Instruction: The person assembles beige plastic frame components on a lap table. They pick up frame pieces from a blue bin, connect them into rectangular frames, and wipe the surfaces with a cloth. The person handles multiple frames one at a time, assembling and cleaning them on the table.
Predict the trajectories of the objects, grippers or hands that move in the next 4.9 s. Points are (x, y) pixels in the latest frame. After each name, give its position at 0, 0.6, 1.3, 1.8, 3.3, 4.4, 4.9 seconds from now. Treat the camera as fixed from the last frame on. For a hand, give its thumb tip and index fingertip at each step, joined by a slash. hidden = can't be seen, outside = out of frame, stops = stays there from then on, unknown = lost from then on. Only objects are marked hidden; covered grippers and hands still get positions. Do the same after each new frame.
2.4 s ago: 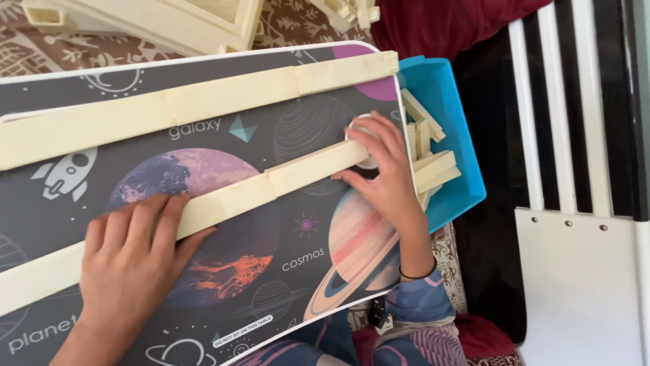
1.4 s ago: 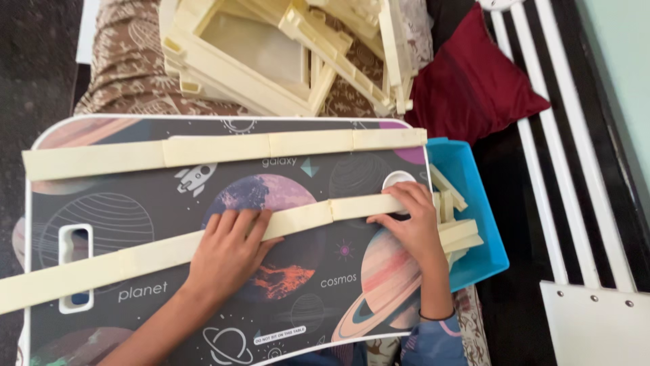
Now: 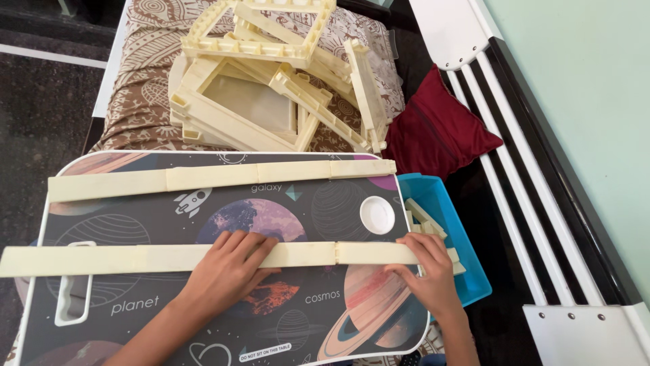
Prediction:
beige plastic bar segment: (378, 253) (454, 252) hidden hidden hidden hidden hidden
beige plastic bar segment: (289, 254) (288, 251) (280, 246) (280, 236) (311, 249) (312, 245) (319, 247)
beige plastic bar segment: (185, 258) (186, 259) (161, 278) (193, 257) (224, 270) (225, 266) (230, 267)
beige plastic bar segment: (66, 260) (64, 266) (103, 296) hidden (98, 303) (98, 311) (102, 300)
left hand: (274, 271)/(271, 239) (272, 269)/(272, 237) (253, 270)/(240, 241) (244, 265)/(236, 235) (260, 273)/(227, 257) (261, 267)/(224, 259) (265, 274)/(230, 258)
right hand: (383, 269)/(398, 244) (452, 261)/(472, 260) (410, 232)/(408, 226) (417, 260)/(421, 252) (302, 265)/(332, 237) (301, 262)/(335, 241) (311, 261)/(340, 239)

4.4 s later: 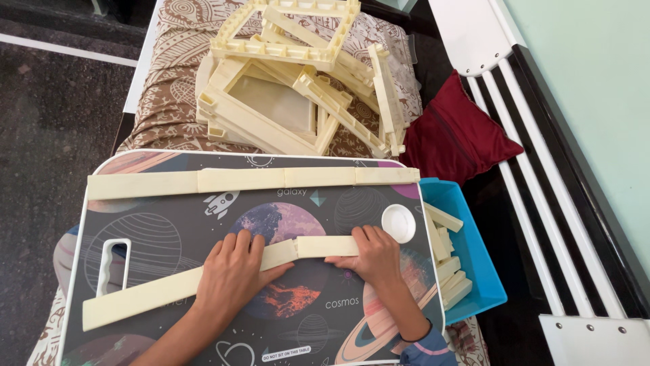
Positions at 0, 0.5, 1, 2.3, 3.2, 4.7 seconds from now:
beige plastic bar segment: (335, 246) (342, 248) (346, 248) (458, 210) hidden hidden
beige plastic bar segment: (254, 262) (259, 263) (263, 263) (260, 264) (201, 280) (226, 257)
beige plastic bar segment: (137, 299) (141, 289) (148, 286) (190, 274) hidden (133, 290)
left hand: (287, 264)/(253, 255) (291, 272)/(259, 254) (295, 273)/(262, 255) (265, 273)/(265, 245) (214, 292)/(208, 262) (167, 294)/(158, 266)
right hand: (325, 262)/(357, 243) (334, 262)/(363, 241) (339, 261)/(366, 239) (454, 228)/(466, 219) (442, 211)/(441, 193) (443, 222)/(455, 208)

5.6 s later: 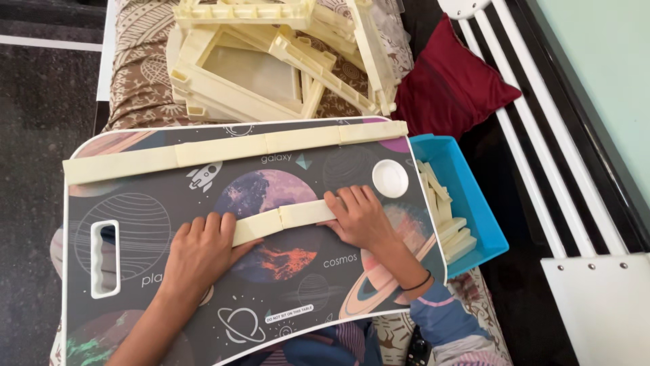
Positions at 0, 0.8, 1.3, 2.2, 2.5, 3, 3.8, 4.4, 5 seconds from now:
beige plastic bar segment: (315, 211) (317, 211) (322, 214) (457, 174) (461, 182) hidden hidden hidden hidden
beige plastic bar segment: (242, 230) (247, 231) (251, 232) (248, 230) (243, 222) (280, 227) hidden hidden hidden
beige plastic bar segment: (373, 131) (373, 131) (373, 131) (373, 131) (373, 131) (373, 131) (373, 131) (367, 147) (366, 213)
beige plastic bar segment: (302, 138) (302, 138) (302, 138) (302, 138) (302, 138) (302, 138) (302, 138) (292, 166) (287, 225)
beige plastic bar segment: (220, 149) (220, 149) (220, 149) (220, 149) (220, 149) (220, 149) (220, 149) (212, 189) (190, 237)
beige plastic bar segment: (120, 165) (120, 165) (120, 165) (120, 165) (120, 165) hidden hidden (116, 218) (94, 247)
left hand: (257, 240)/(223, 234) (260, 238)/(224, 237) (264, 241)/(229, 240) (258, 243)/(223, 241) (250, 236)/(224, 223) (278, 231)/(272, 221) unknown
right hand: (320, 222)/(327, 193) (321, 221)/(329, 194) (327, 225)/(336, 198) (450, 189)/(457, 177) (452, 192)/(481, 176) (438, 219)/(439, 206) (476, 199)/(483, 196) (387, 178)/(385, 160) (338, 231)/(346, 206)

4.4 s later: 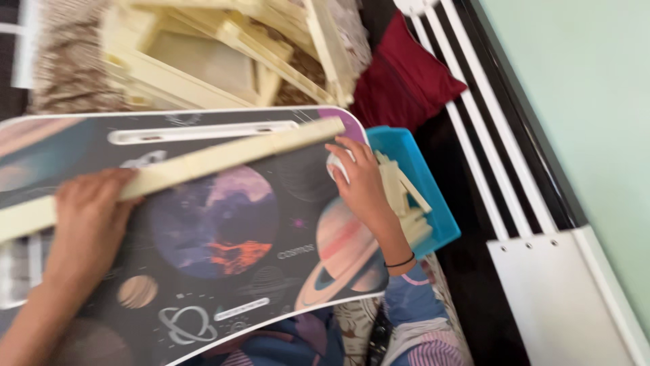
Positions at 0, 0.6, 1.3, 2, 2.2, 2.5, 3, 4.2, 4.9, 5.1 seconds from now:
beige plastic bar segment: (310, 132) (316, 205) (307, 190) (298, 181) (296, 182) (296, 181) (304, 186) (393, 142) (396, 163) (390, 158)
beige plastic bar segment: (234, 153) (229, 216) (228, 205) (219, 197) (220, 196) (221, 195) (229, 201) (247, 210) (196, 225) (198, 220)
beige plastic bar segment: (147, 180) (119, 232) (118, 235) (105, 233) (102, 234) (100, 233) (103, 234) (144, 226) hidden hidden
beige plastic bar segment: (36, 216) (5, 249) (6, 265) (12, 267) (13, 268) (11, 268) (14, 265) hidden hidden hidden
left hand: (138, 199)/(132, 174) (183, 240)/(175, 206) (244, 217)/(224, 191) (235, 206)/(214, 182) (235, 206)/(213, 181) (234, 205)/(213, 181) (241, 210)/(219, 186) (241, 226)/(230, 197) (196, 242)/(179, 225) (194, 242)/(179, 224)
right hand: (334, 166)/(332, 148) (285, 222)/(294, 196) (303, 204)/(316, 177) (292, 194)/(313, 170) (291, 194)/(313, 170) (291, 194)/(314, 171) (297, 200)/(326, 177) (408, 150)/(395, 165) (391, 176)/(405, 167) (387, 162)/(398, 159)

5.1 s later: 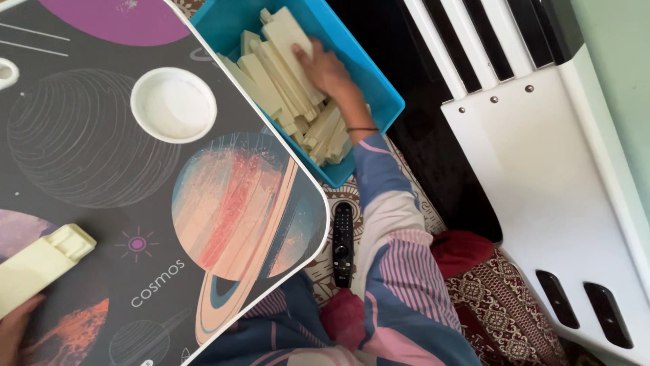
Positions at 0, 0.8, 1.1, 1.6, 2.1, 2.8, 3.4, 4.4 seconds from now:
beige plastic bar segment: (292, 46) (307, 61) stops
beige plastic bar segment: (39, 266) (53, 258) (47, 255) (45, 256) outside (138, 149) (133, 144) (346, 123)
beige plastic bar segment: hidden hidden hidden outside outside outside outside (31, 194)
left hand: (67, 280)/(27, 272) (60, 278)/(4, 269) (52, 276)/outside (57, 276)/outside outside (0, 292)/outside (7, 280)/outside (28, 285)/(22, 277)
right hand: (295, 49)/(312, 34) (283, 101)/(280, 87) (290, 117)/(294, 109) (293, 79)/(292, 76) (77, 233)/(12, 224) (158, 151)/(143, 105) (153, 154)/(152, 103) (343, 121)/(367, 114)

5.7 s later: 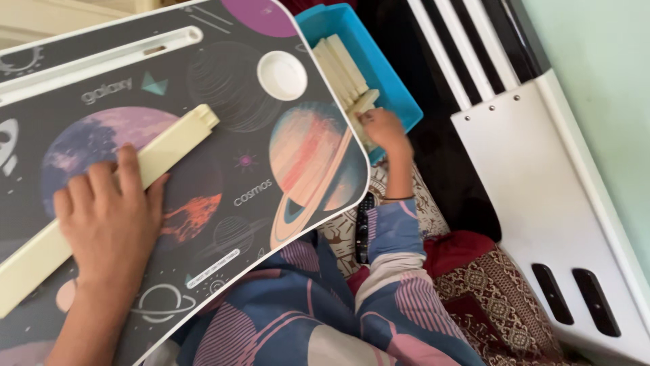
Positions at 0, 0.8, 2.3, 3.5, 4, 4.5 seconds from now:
beige plastic bar segment: (168, 149) (165, 182) (381, 102) hidden hidden hidden
beige plastic bar segment: (36, 262) (25, 271) (38, 184) hidden hidden hidden
left hand: (160, 178)/(120, 155) (149, 214)/(117, 179) (74, 199)/(25, 218) (228, 203)/(216, 174) (240, 200)/(231, 171) (235, 195)/(225, 161)
right hand: (356, 113)/(362, 119) (178, 194)/(154, 161) (400, 97)/(424, 89) (337, 74)/(351, 53) outside outside

